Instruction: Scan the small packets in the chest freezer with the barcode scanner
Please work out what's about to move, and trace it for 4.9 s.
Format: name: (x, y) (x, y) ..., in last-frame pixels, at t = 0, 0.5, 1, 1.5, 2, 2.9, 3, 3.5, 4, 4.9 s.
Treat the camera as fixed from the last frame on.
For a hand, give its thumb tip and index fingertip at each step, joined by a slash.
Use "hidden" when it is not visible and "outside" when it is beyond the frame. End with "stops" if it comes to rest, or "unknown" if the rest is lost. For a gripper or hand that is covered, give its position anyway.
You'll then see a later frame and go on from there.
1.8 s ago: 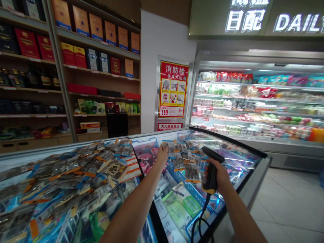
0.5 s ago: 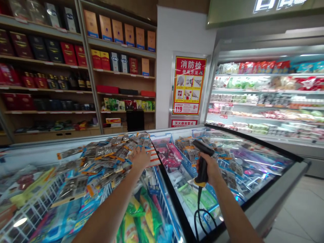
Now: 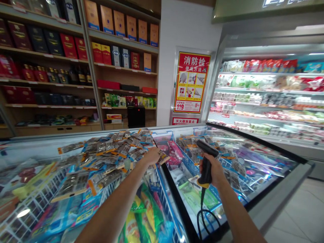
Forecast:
black and yellow barcode scanner: (206, 165) (203, 166) (202, 172) (203, 174) (203, 173) (275, 182) (281, 186) (255, 173) (213, 164) (198, 170)
small clear snack packet: (162, 159) (169, 139) (173, 140) (172, 139) (172, 139) (206, 144) (207, 143) (199, 142) hidden hidden
small clear snack packet: hidden hidden (137, 167) (137, 167) (137, 167) (137, 167) (137, 167) (137, 167) (144, 165) (171, 140)
left hand: (161, 157)/(164, 153) (168, 140)/(170, 142) (169, 138)/(172, 139) (168, 138)/(171, 139) (169, 137)/(171, 138) (207, 143)/(206, 143) (208, 144)/(206, 142) (194, 145)/(194, 139) (148, 165)/(148, 163) (169, 137)/(168, 134)
right hand: (204, 153)/(202, 156) (201, 154)/(198, 157) (197, 157)/(195, 161) (198, 159)/(195, 164) (198, 159)/(195, 164) (272, 167)/(268, 171) (277, 169)/(274, 173) (253, 160)/(249, 163) (211, 152)/(210, 155) (193, 156)/(191, 162)

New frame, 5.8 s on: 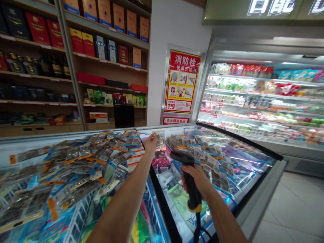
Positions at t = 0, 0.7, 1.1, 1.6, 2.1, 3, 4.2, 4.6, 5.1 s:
black and yellow barcode scanner: (190, 181) (189, 181) (195, 175) (229, 173) (226, 171) (200, 167) (205, 169) (207, 167) (204, 170)
small clear snack packet: (159, 141) (159, 141) (161, 140) (183, 140) (184, 141) hidden hidden hidden hidden
small clear snack packet: hidden hidden hidden hidden hidden hidden (153, 156) (174, 167) (169, 157)
long dark snack packet with orange top: (75, 196) (75, 196) (75, 196) (75, 196) (75, 196) (131, 186) (127, 188) stops
large dark snack packet with cream edge: (24, 207) (24, 207) (24, 207) (24, 207) (24, 207) (104, 184) (97, 184) stops
left hand: (157, 137)/(156, 133) (158, 136)/(156, 132) (158, 135)/(157, 133) (180, 136)/(177, 133) unknown
right hand: (182, 167)/(181, 173) (181, 167)/(181, 175) (188, 163)/(187, 169) (227, 159)/(224, 163) (224, 158)/(221, 162) (197, 154)/(197, 158) (203, 157)/(201, 160) (206, 156)/(203, 160) (204, 157)/(200, 161)

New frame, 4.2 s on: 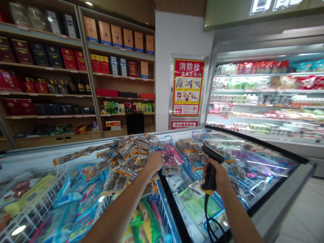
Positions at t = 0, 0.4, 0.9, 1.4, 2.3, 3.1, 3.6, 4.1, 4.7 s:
black and yellow barcode scanner: (211, 170) (213, 168) (210, 171) (207, 174) (200, 181) (222, 174) (256, 176) (261, 181) (225, 173)
small clear snack packet: (162, 159) (183, 169) (177, 160) (174, 148) (171, 143) (176, 143) (204, 144) (205, 146) hidden
left hand: (161, 159)/(163, 156) (189, 172)/(186, 161) (179, 164)/(178, 156) (175, 150)/(174, 150) (171, 142)/(170, 140) (175, 142)/(173, 141) (206, 144)/(202, 144) (209, 149)/(204, 143) (156, 159)/(151, 155)
right hand: (208, 158)/(207, 162) (211, 158)/(209, 161) (209, 159)/(206, 162) (204, 161)/(200, 165) (193, 166)/(191, 174) (218, 159)/(216, 164) (252, 162)/(250, 167) (257, 166)/(256, 171) (221, 160)/(221, 164)

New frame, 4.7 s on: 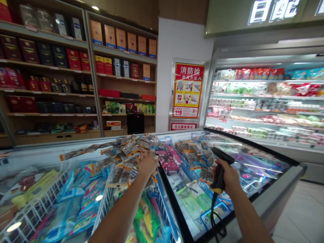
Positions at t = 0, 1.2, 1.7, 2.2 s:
black and yellow barcode scanner: (220, 171) (200, 169) (193, 174) (193, 178)
small clear snack packet: (150, 161) (179, 152) (168, 145) (167, 144)
left hand: (157, 158)/(152, 154) (177, 156)/(180, 152) (165, 141)/(167, 143) (163, 139)/(165, 141)
right hand: (216, 159)/(216, 163) (197, 157)/(195, 163) (189, 161)/(190, 170) (187, 165)/(187, 173)

